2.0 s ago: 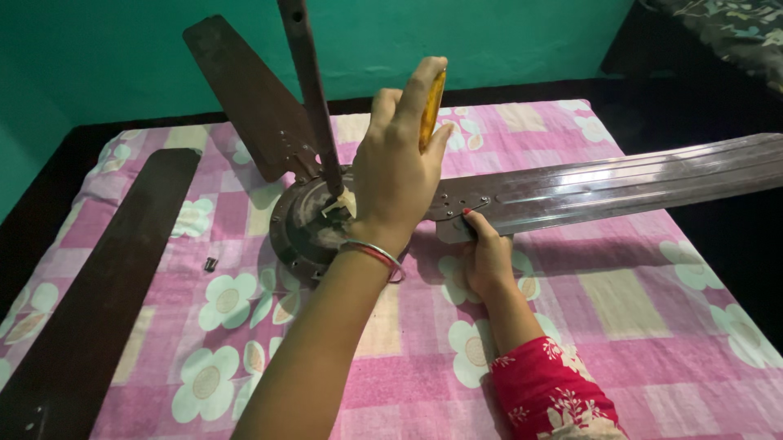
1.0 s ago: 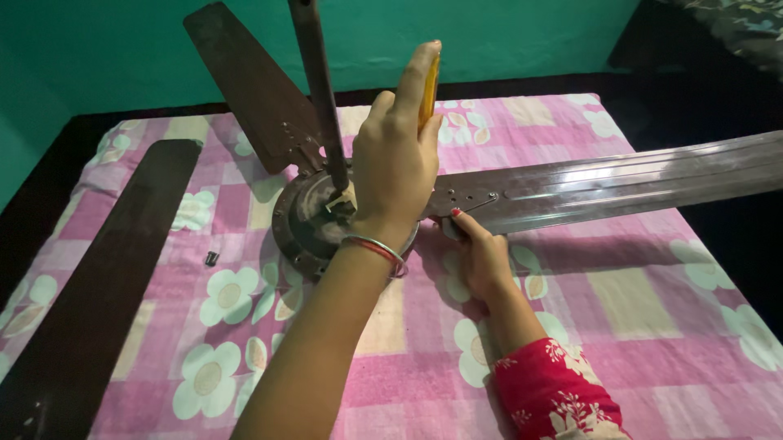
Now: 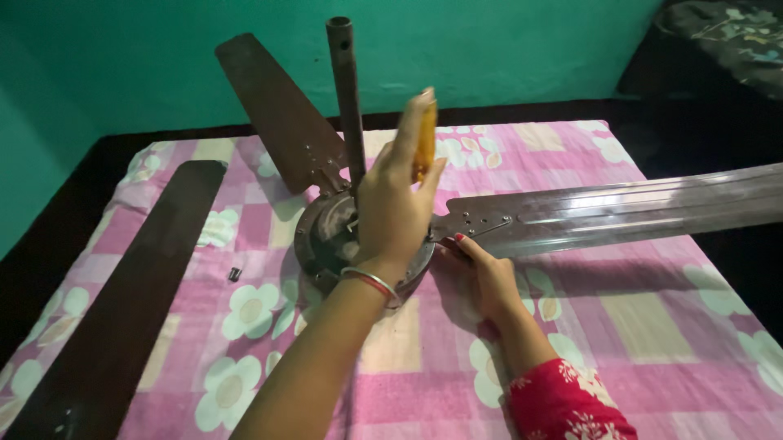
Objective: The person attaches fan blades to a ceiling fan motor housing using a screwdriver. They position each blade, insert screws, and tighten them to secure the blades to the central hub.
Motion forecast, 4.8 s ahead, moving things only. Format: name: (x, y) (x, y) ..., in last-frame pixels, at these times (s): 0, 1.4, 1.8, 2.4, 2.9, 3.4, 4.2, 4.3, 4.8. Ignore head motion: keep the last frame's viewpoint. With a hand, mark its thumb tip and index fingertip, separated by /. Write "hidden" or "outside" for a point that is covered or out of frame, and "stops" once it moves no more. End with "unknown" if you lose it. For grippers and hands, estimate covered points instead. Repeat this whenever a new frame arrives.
yellow-handled screwdriver: (423, 165) (387, 377) stops
ceiling fan motor with downrod and two blades: (350, 235) (382, 231) (375, 234) (372, 229) (360, 242) (371, 234) (366, 225) (366, 232) (358, 231)
left hand: (447, 156)/(421, 92) (364, 288)/(342, 230) (368, 304)/(336, 245) (377, 297)/(323, 212) (383, 309)/(321, 248) (371, 292)/(319, 198) (403, 265)/(322, 174) (394, 269)/(340, 184) (400, 257)/(319, 191)
right hand: (462, 239)/(448, 237) (446, 235)/(437, 231) (442, 231)/(444, 220) (441, 225)/(439, 210) (426, 216)/(417, 205) (431, 235)/(437, 212) (426, 225)/(421, 209) (427, 228)/(422, 211) (425, 218)/(420, 201)

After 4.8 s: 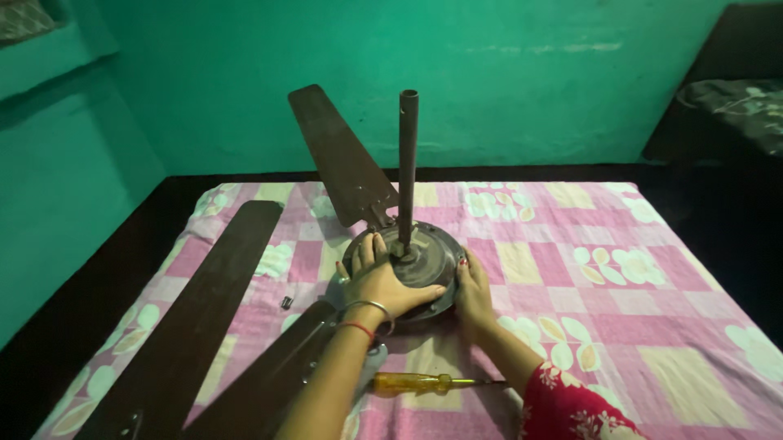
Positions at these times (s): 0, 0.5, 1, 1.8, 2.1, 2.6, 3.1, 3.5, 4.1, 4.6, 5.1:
ceiling fan motor with downrod and two blades: (404, 269) (403, 263) (424, 271) stops
brown fan blade: (202, 318) (202, 318) (199, 322) (210, 331) (215, 332) (161, 279) (269, 302) (495, 324) (605, 322) (646, 282) (653, 274)
left hand: (442, 294)/(372, 231) (441, 285)/(372, 235) (286, 290)/(259, 261) (262, 346)/(185, 311) (263, 347)/(183, 300) (227, 323)/(113, 246) (302, 310)/(251, 185) (425, 288)/(427, 175) (520, 334)/(557, 245) (515, 297)/(522, 259) (491, 305)/(489, 273)
right hand: (462, 264)/(458, 248) (459, 250)/(465, 230) (355, 301)/(345, 288) (269, 347)/(258, 331) (277, 345)/(263, 324) (286, 281)/(217, 244) (346, 285)/(272, 187) (507, 251)/(494, 148) (559, 321)/(526, 258) (577, 303)/(565, 253) (599, 299)/(574, 260)

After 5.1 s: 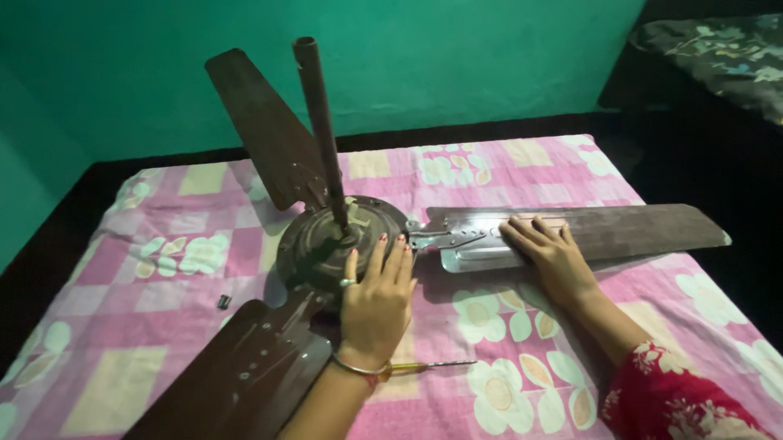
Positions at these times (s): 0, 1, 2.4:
brown fan blade: (573, 237) (574, 237) (525, 259)
left hand: (412, 283)/(408, 248) (421, 280)/(414, 259) (345, 234)/(349, 228)
right hand: (530, 259)/(503, 222) (528, 268)/(508, 225) (375, 266)/(351, 228)

